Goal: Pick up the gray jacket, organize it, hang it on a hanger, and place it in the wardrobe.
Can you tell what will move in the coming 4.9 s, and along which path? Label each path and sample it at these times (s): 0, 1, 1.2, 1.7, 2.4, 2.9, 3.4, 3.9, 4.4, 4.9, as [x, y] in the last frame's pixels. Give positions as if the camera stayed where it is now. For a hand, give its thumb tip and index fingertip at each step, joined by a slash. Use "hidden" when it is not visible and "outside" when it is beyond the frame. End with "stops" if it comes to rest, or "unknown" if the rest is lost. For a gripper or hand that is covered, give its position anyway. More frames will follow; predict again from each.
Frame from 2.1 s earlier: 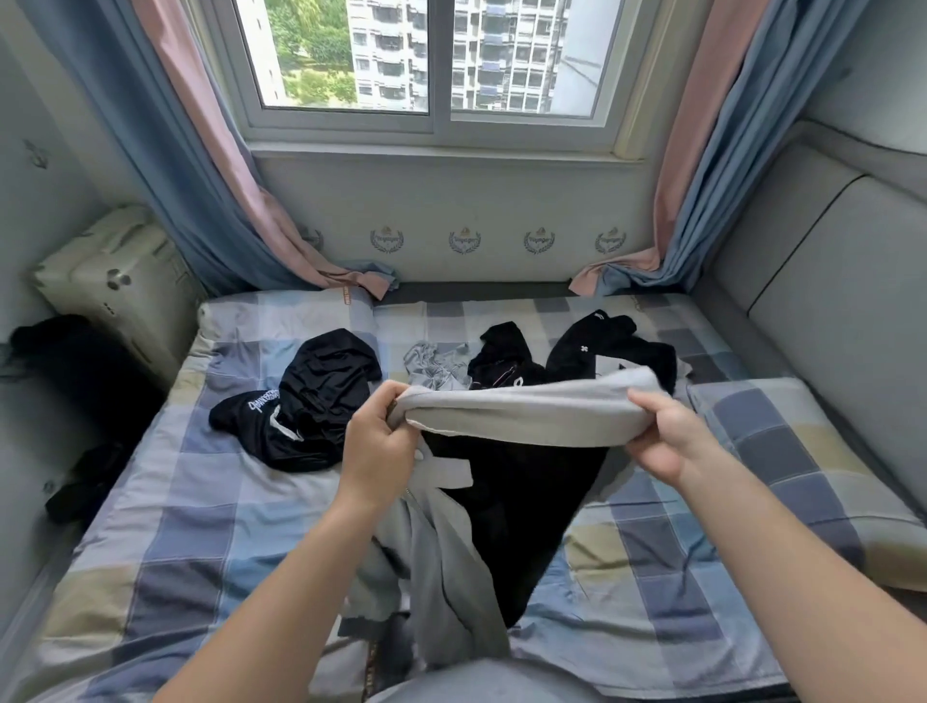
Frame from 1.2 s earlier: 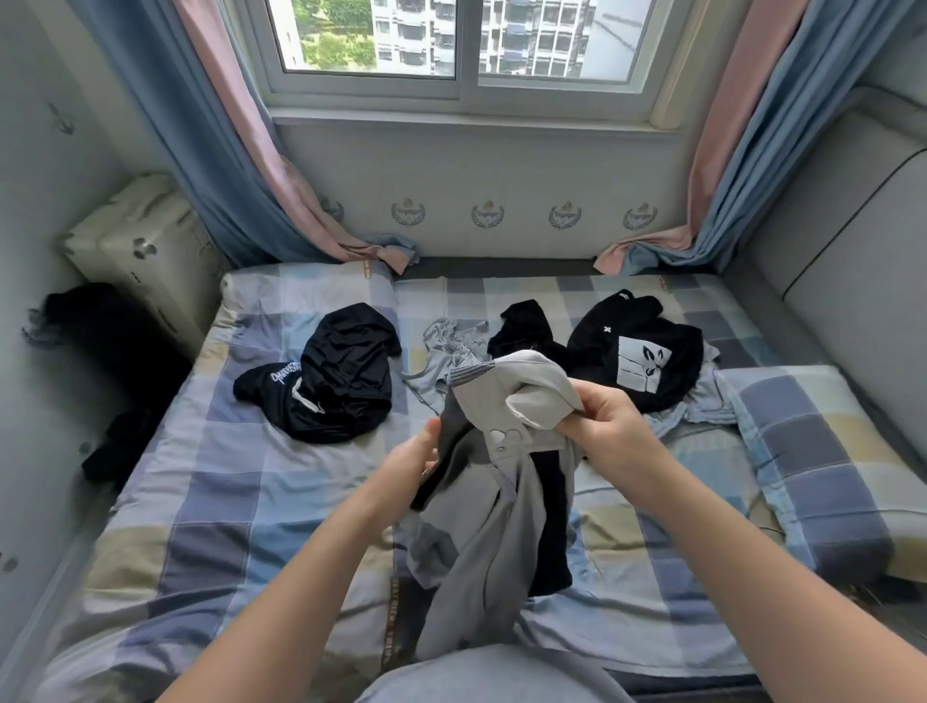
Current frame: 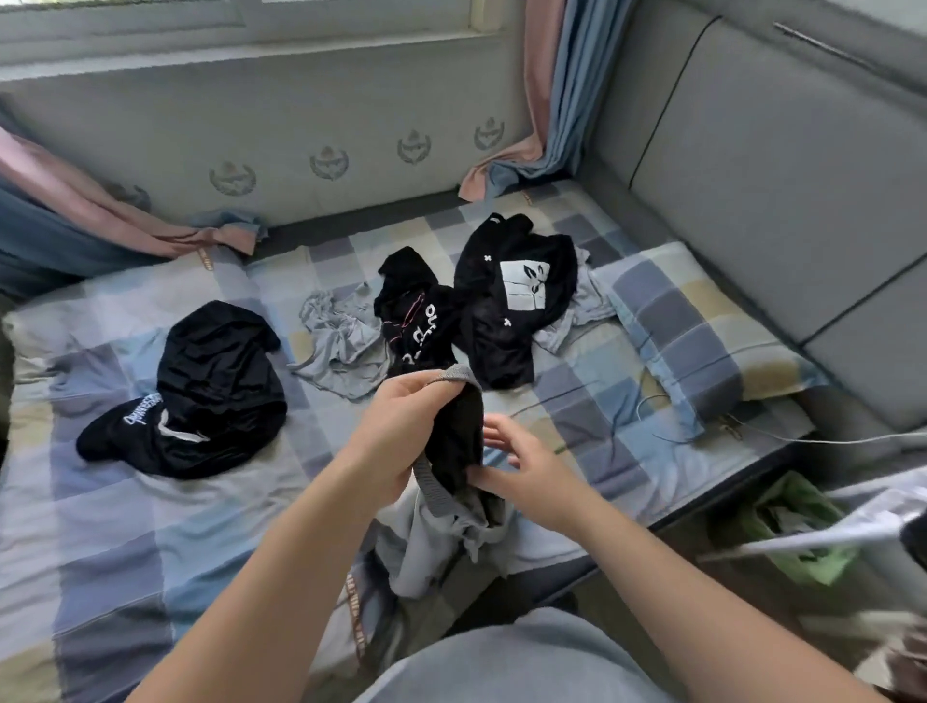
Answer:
gray jacket with black lining: [435, 500] outside outside hidden hidden hidden hidden hidden hidden hidden
left hand: [461, 385]/[480, 399] outside outside unknown
right hand: [460, 468]/[457, 428] outside unknown

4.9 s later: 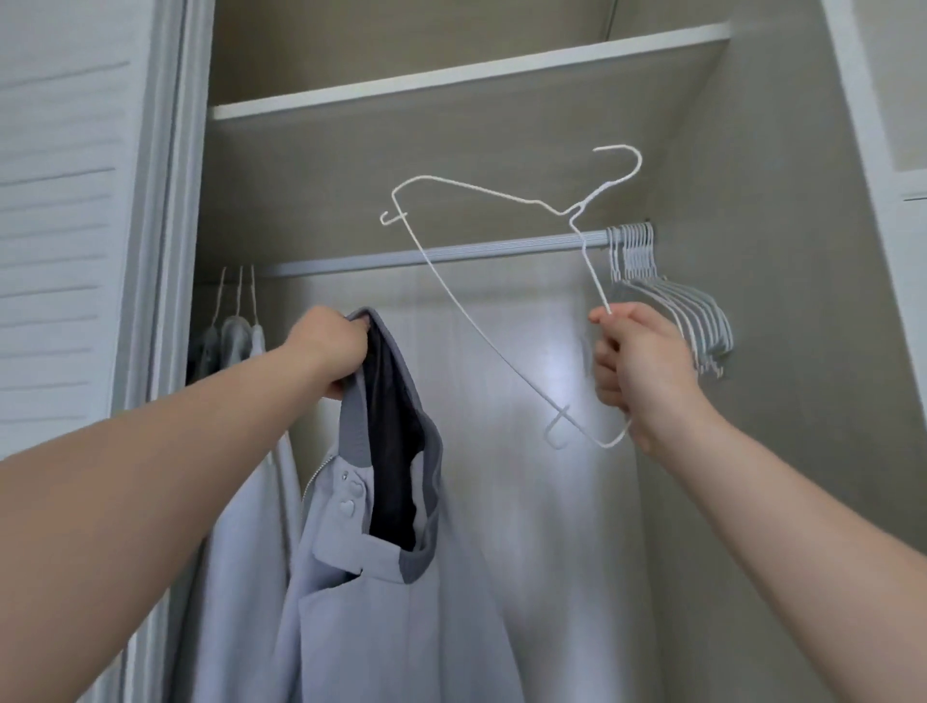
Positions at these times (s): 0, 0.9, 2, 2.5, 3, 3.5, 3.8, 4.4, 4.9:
white wire hanger: [529, 283] [218, 293] hidden hidden hidden hidden hidden hidden hidden
right hand: [599, 324]/[601, 322] [435, 28]/[366, 21] unknown

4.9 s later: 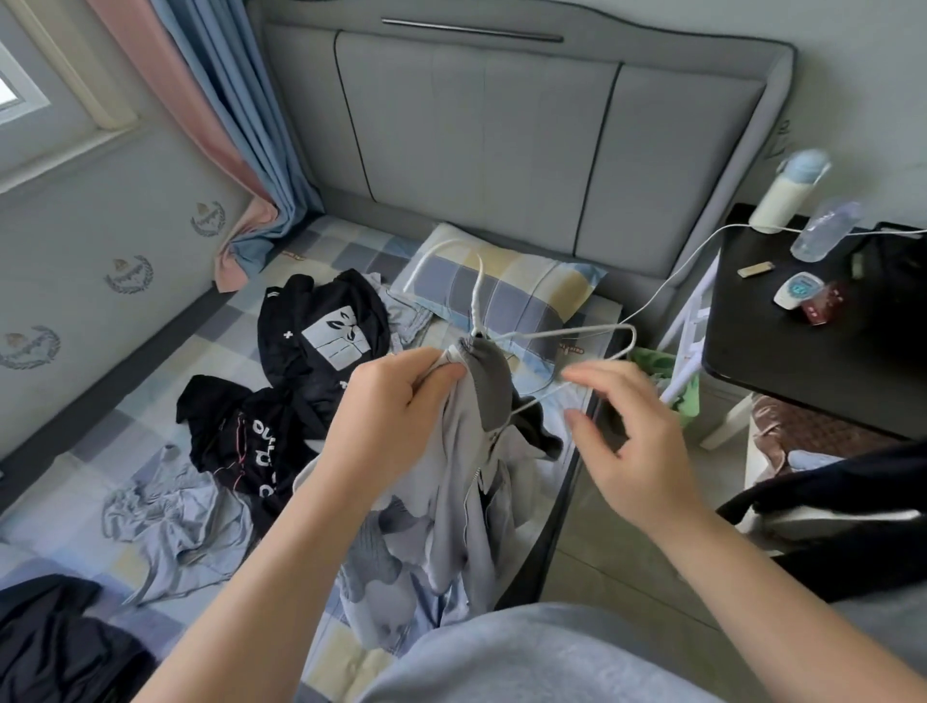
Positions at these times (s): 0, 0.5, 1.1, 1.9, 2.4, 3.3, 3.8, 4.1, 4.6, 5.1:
gray jacket with black lining: [442, 507] [458, 484] [451, 477] [515, 468] [529, 451] [567, 488] [668, 525] [838, 613] outside hidden
white wire hanger: [490, 377] [480, 354] [452, 374] [519, 359] [568, 347] [546, 345] [676, 391] [909, 481] outside hidden
left hand: [453, 364]/[414, 403] [455, 354]/[417, 395] [420, 389]/[419, 405] [474, 371]/[458, 407] [396, 327]/[409, 340] [442, 335]/[445, 340] [594, 360]/[587, 351] [757, 425]/[740, 430] outside unknown
right hand: [569, 408]/[561, 374] [499, 432]/[497, 437] [595, 420]/[593, 425] [552, 354]/[564, 364] [580, 323]/[591, 368] [549, 322]/[576, 367] [682, 377]/[706, 425] [923, 467]/outside outside unknown

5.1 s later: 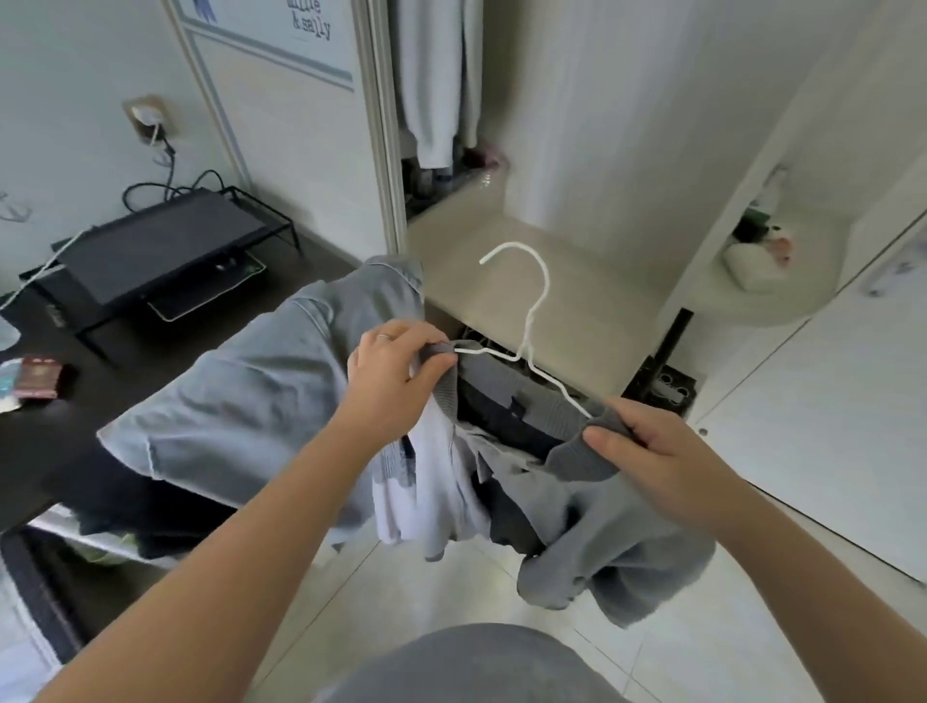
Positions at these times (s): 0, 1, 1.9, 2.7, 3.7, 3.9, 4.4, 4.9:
gray jacket with black lining: [529, 486] [497, 206] outside outside outside outside outside outside
white wire hanger: [519, 370] outside outside outside outside outside outside outside
left hand: [448, 353]/[451, 354] [531, 88]/[517, 68] outside outside outside outside outside outside
right hand: [581, 431]/[591, 451] outside outside outside outside outside outside outside

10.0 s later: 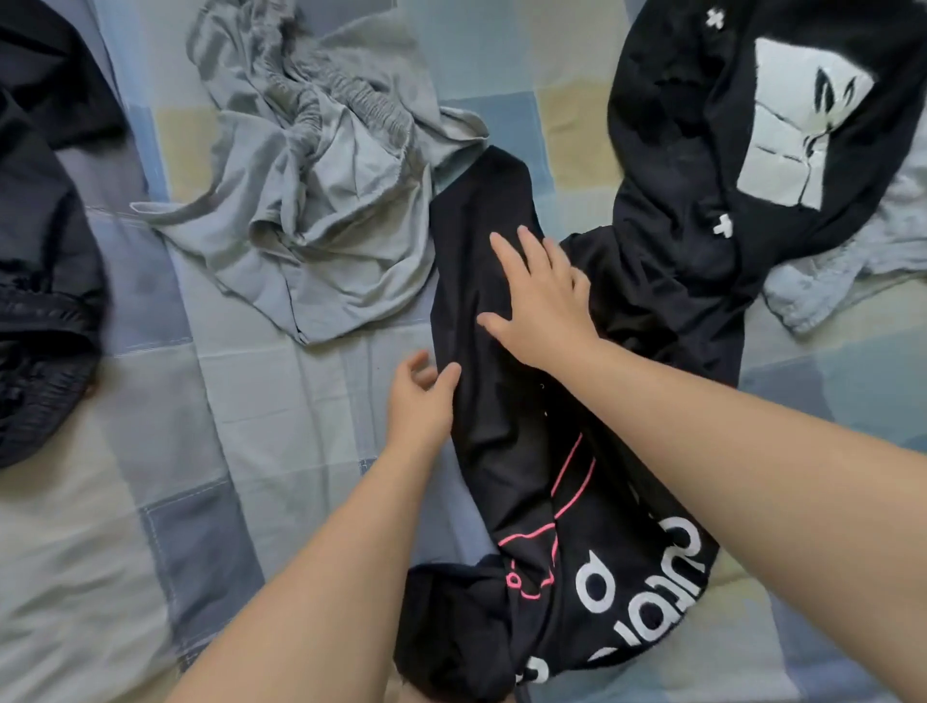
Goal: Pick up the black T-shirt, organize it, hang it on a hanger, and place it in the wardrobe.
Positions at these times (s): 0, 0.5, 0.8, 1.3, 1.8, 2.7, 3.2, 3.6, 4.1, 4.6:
black T-shirt with white lettering and pink lines: [550, 464] [569, 465] [577, 495] [747, 664] hidden hidden hidden hidden hidden hidden
left hand: [454, 365]/[430, 355] [517, 446]/[517, 426] [525, 526]/[537, 503] [639, 690]/outside unknown
right hand: [483, 310]/[500, 231] [491, 312]/[456, 283] [560, 401]/[546, 385] [888, 658]/[872, 624] unknown

